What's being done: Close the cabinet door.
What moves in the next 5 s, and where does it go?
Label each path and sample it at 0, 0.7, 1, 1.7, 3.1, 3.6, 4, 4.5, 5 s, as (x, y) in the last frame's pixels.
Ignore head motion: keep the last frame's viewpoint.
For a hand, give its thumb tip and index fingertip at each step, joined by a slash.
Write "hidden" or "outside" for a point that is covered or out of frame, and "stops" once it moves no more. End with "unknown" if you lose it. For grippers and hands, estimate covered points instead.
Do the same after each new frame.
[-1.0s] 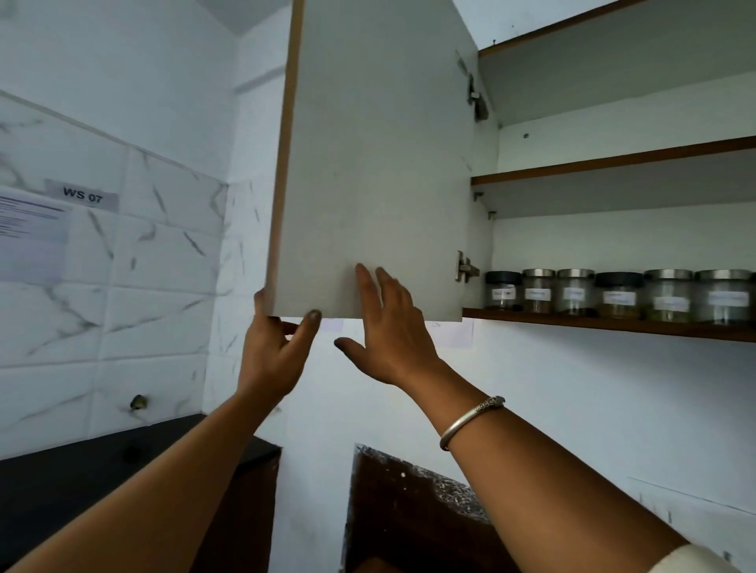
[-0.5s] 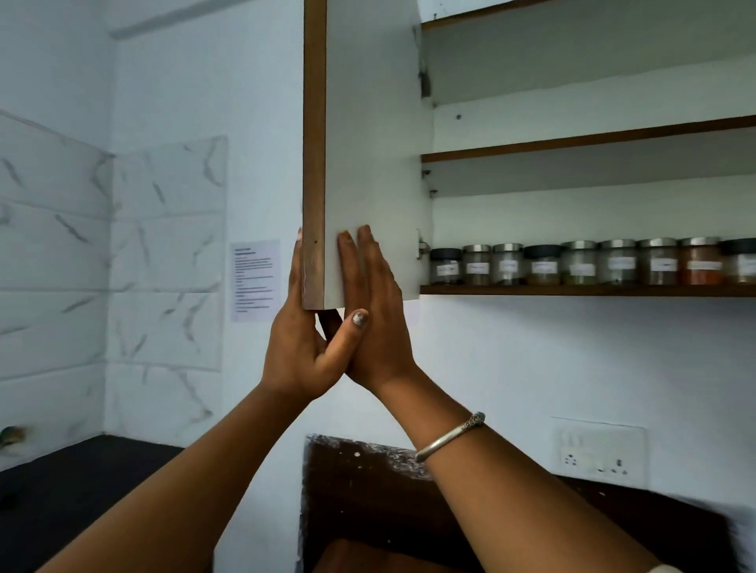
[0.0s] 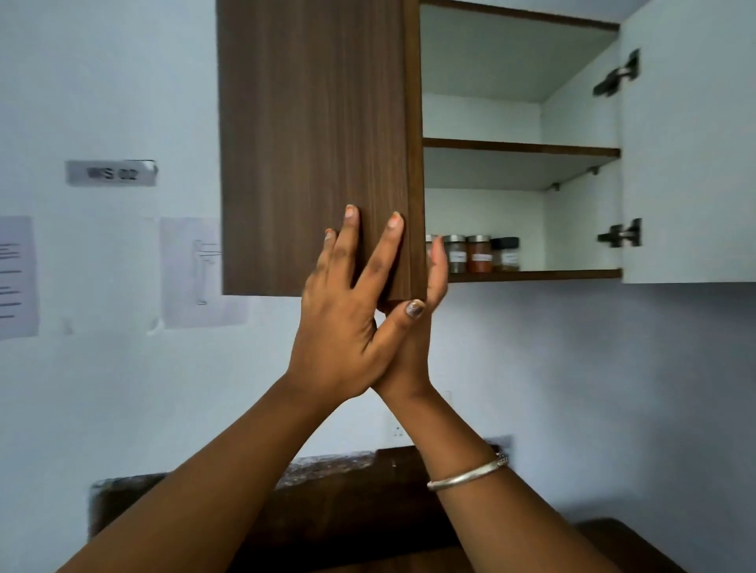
brown wooden cabinet door: (321, 142) (375, 191) (380, 201) (380, 187) stops
brown wooden cabinet door: (691, 142) (691, 142) (691, 142) (691, 142) (691, 142) outside outside outside (636, 162)
left hand: (414, 293)/(388, 215) (469, 278)/(451, 242) (458, 282)/(443, 251) (451, 309)/(444, 262) outside outside outside outside (588, 288)/(581, 266)
right hand: (366, 281)/(402, 233) (453, 288)/(475, 257) (443, 297)/(460, 269) (433, 315)/(454, 266) outside outside outside outside (574, 312)/(583, 273)

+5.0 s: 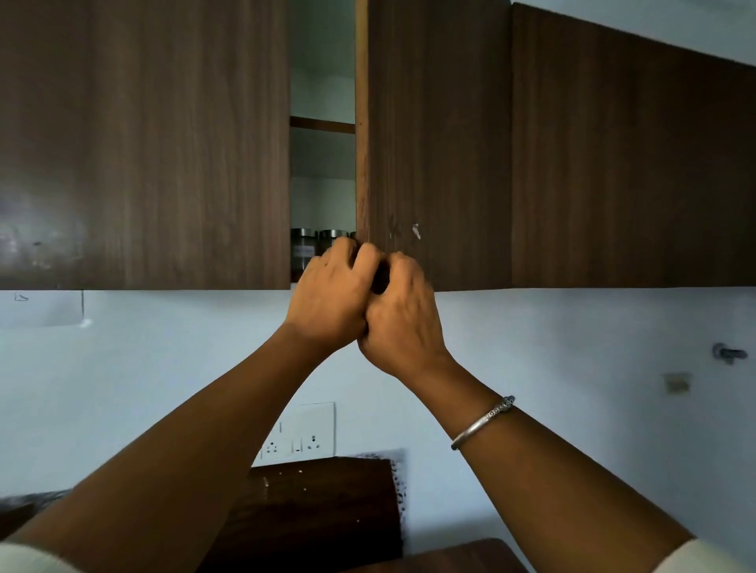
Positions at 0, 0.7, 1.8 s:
brown wooden cabinet door: (435, 142) (371, 172) (373, 180)
left hand: (373, 293)/(367, 266) (320, 312)/(308, 267) (293, 352)/(297, 294)
right hand: (362, 321)/(370, 274) (311, 332)/(309, 277) (331, 349)/(319, 293)

